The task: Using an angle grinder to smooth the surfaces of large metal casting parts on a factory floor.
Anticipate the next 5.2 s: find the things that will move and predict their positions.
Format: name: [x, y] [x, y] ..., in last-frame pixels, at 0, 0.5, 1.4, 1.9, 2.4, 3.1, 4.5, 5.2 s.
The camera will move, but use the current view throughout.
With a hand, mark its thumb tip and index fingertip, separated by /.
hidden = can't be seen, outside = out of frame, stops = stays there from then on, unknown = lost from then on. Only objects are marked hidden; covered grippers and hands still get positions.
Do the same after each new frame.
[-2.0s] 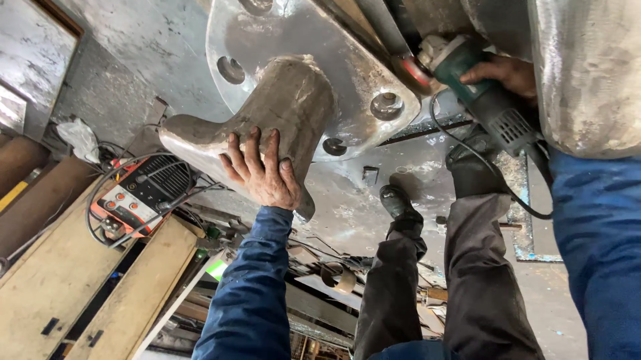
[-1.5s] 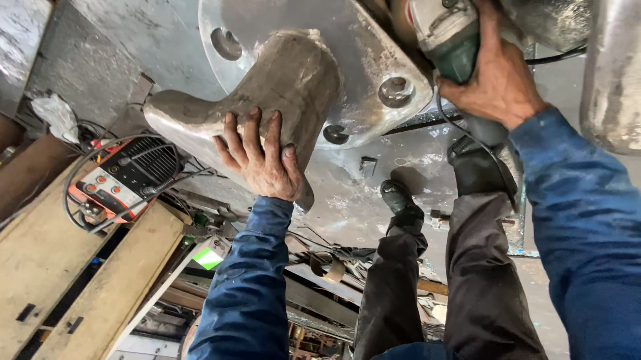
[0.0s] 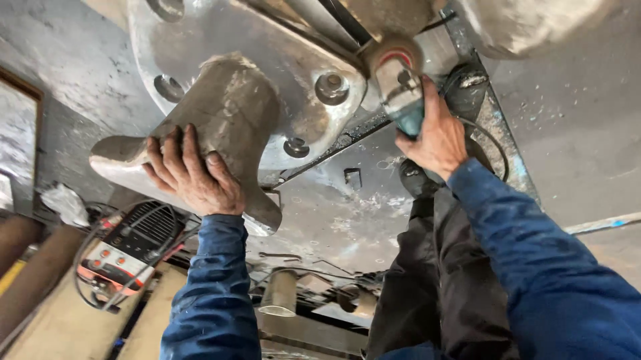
green angle grinder with wire brush: [409, 113] [407, 113] [615, 203] outside outside outside [581, 144] [609, 68]
left hand: [215, 154]/[193, 123] [217, 154]/[198, 122] [294, 152]/[290, 137] [591, 31]/[583, 20] [480, 203]/[475, 192] outside outside outside
right hand: [399, 130]/[422, 76] [401, 127]/[425, 76] outside/[597, 171] unknown

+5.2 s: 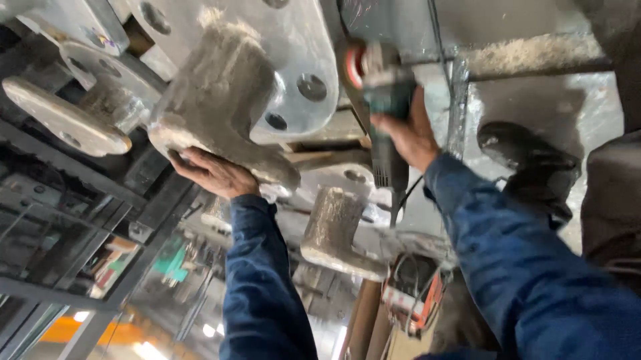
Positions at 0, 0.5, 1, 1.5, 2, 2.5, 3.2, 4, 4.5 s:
green angle grinder with wire brush: [387, 105] [394, 110] [422, 127] [265, 126] [201, 253] [279, 282] [127, 274] [55, 229] [113, 182]
left hand: [191, 139]/[174, 142] [181, 146]/[162, 145] [201, 162]/[189, 151] [196, 149]/[168, 152] [392, 228]/[395, 216] [550, 243]/[557, 219] [311, 299]/[308, 303] [297, 247]/[296, 244] [213, 232]/[210, 235]
right hand: [355, 109]/[387, 76] [367, 122]/[410, 84] [414, 153]/[424, 74] [281, 155]/[227, 76] [225, 270]/[182, 235] [298, 302]/[256, 261] [167, 294]/[84, 255] [70, 239]/[18, 220] [117, 185]/[97, 177]

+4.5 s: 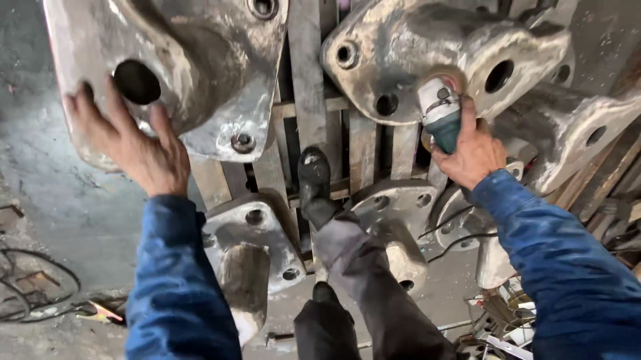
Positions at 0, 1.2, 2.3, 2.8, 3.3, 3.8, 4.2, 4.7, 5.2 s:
green angle grinder with wire brush: [446, 128] [428, 134] [382, 81] [372, 75] [364, 63] [399, 4] outside [364, 0] [350, 52]
left hand: [157, 113]/[118, 86] [171, 86]/[157, 70] [195, 105]/[174, 92] [191, 105]/[169, 92] [188, 101]/[166, 87] [193, 107]/[172, 89] stops
right hand: [441, 146]/[473, 94] [427, 153]/[454, 104] [368, 84]/[407, 72] [360, 81]/[395, 65] [352, 78]/[388, 50] [390, 23]/outside [358, 27]/outside [351, 21]/outside [348, 76]/[358, 35]

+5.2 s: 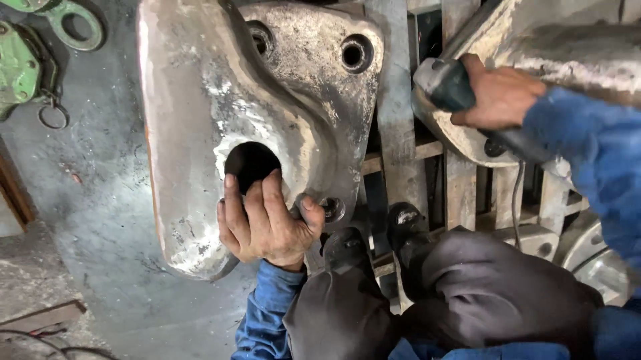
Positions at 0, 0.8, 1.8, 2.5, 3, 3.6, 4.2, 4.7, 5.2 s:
green angle grinder with wire brush: [463, 92] [491, 164] [495, 142] [581, 223] [610, 207] [576, 175] [587, 148] [573, 136] [534, 151]
left hand: [304, 193]/[272, 170] [315, 192]/[274, 177] [308, 194]/[273, 176] [308, 194]/[271, 177] [296, 197]/[270, 181] [302, 198]/[274, 182] [296, 196]/[271, 181] [296, 197]/[271, 182] [308, 201]/[278, 182]
right hand: [463, 120]/[471, 70] [473, 175]/[520, 142] [477, 155]/[517, 129] [556, 233]/[635, 203] [592, 223]/outside [557, 199]/[628, 151] [555, 165]/outside [541, 148]/[637, 118] [506, 164]/[586, 136]

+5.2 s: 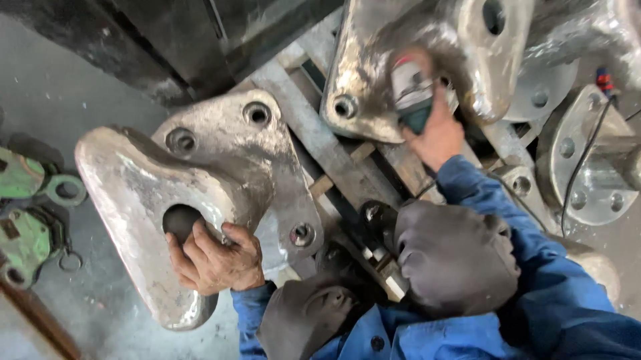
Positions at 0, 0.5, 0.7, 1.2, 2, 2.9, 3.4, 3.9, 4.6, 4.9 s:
green angle grinder with wire brush: [416, 110] [406, 113] [392, 113] [429, 128] [435, 131] [492, 169] [500, 150] [474, 153] [468, 159] [533, 141]
right hand: [405, 129]/[439, 81] [394, 131]/[423, 90] [386, 126]/[411, 87] [412, 141]/[450, 104] [419, 143]/[461, 109] [469, 177]/[517, 142] [481, 168]/[533, 125] [467, 173]/[498, 122] [470, 180]/[482, 122] [515, 161]/[567, 115]

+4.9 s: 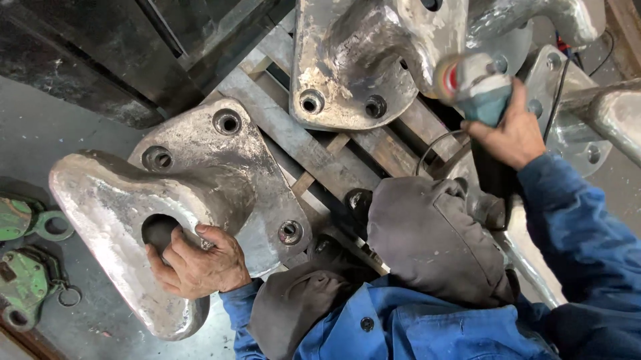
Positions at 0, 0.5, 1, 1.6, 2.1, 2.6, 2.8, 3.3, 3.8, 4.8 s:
green angle grinder with wire brush: [485, 105] [491, 90] [480, 73] [481, 116] [477, 133] [469, 142] [460, 145] [466, 155] [451, 158] [421, 149]
right hand: [472, 127]/[511, 75] [475, 105]/[521, 61] [464, 87]/[514, 45] [469, 122]/[501, 90] [464, 137]/[498, 113] [451, 153]/[494, 125] [445, 159]/[488, 125] [445, 165]/[490, 134] [435, 169]/[472, 134] [414, 168]/[440, 127]

